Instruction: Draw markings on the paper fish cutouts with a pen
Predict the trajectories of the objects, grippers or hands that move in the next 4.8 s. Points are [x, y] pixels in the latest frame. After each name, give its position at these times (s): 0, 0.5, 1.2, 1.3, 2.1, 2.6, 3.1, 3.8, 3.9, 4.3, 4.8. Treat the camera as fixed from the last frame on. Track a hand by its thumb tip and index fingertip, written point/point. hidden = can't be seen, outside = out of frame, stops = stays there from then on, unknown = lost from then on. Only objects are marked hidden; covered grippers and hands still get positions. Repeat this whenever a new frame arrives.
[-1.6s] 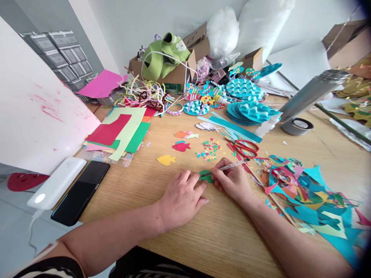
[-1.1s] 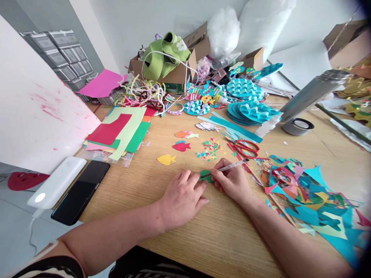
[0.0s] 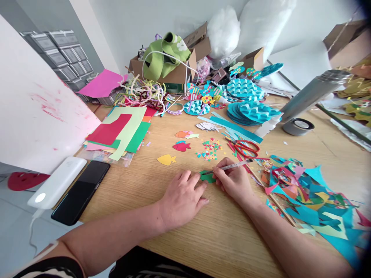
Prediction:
pen: [227, 167] [227, 167] [227, 166] [227, 166] [226, 166] [227, 166] [227, 166] [239, 168] [240, 170] [233, 168] [231, 171]
left hand: [209, 201]/[208, 183] [208, 201]/[208, 184] [208, 201]/[208, 184] [208, 201]/[208, 184] [209, 201]/[208, 184] [209, 201]/[208, 184] [209, 201]/[208, 183] [208, 200]/[208, 183] [208, 200]/[207, 182] [208, 199]/[207, 180] [215, 209]/[214, 184]
right hand: [211, 168]/[216, 173] [211, 168]/[216, 173] [212, 168]/[216, 173] [212, 168]/[216, 173] [209, 166]/[215, 170] [210, 166]/[216, 171] [210, 167]/[216, 171] [220, 164]/[225, 170] [221, 164]/[226, 171] [215, 163]/[219, 169] [212, 168]/[217, 172]

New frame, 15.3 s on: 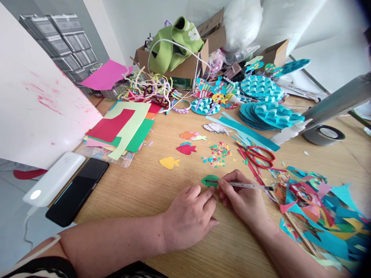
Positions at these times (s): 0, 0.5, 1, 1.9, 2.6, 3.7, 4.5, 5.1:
pen: [239, 185] [268, 197] [270, 194] [261, 187] [265, 189] [248, 196] [245, 197] [242, 196]
left hand: [219, 223]/[218, 199] [219, 224]/[215, 201] [219, 219]/[217, 198] [218, 211]/[209, 202] [191, 171]/[198, 168] [209, 219]/[213, 220] [202, 200]/[213, 194] [204, 198]/[215, 187]
right hand: [217, 178]/[224, 186] [245, 177]/[244, 173] [257, 171]/[247, 168] [255, 171]/[245, 170] [258, 173]/[249, 172] [236, 187]/[226, 184] [234, 189]/[224, 186] [231, 188]/[225, 188]

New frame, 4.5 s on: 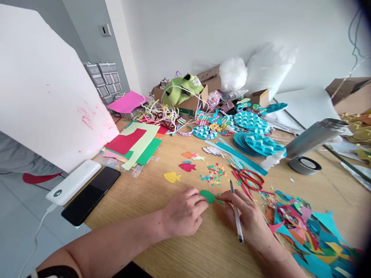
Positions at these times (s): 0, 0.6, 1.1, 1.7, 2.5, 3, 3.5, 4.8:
pen: [236, 212] [233, 211] [240, 208] [242, 210] [201, 209] [190, 210] outside [234, 209]
yellow paper fish: [172, 177] [172, 177] [172, 177] [174, 178] [167, 157] [166, 157] [175, 165] [207, 209]
left hand: [199, 213]/[209, 208] [201, 211]/[211, 202] [169, 182]/[170, 171] [168, 180]/[169, 179] [169, 162]/[168, 163] [168, 162]/[166, 162] [175, 171]/[173, 171] [199, 203]/[207, 189]
right hand: [227, 204]/[219, 201] [224, 203]/[219, 204] [229, 201]/[222, 198] [230, 200]/[224, 198] [200, 206]/[187, 193] [192, 208]/[180, 200] [263, 265]/[273, 268] [213, 202]/[217, 199]

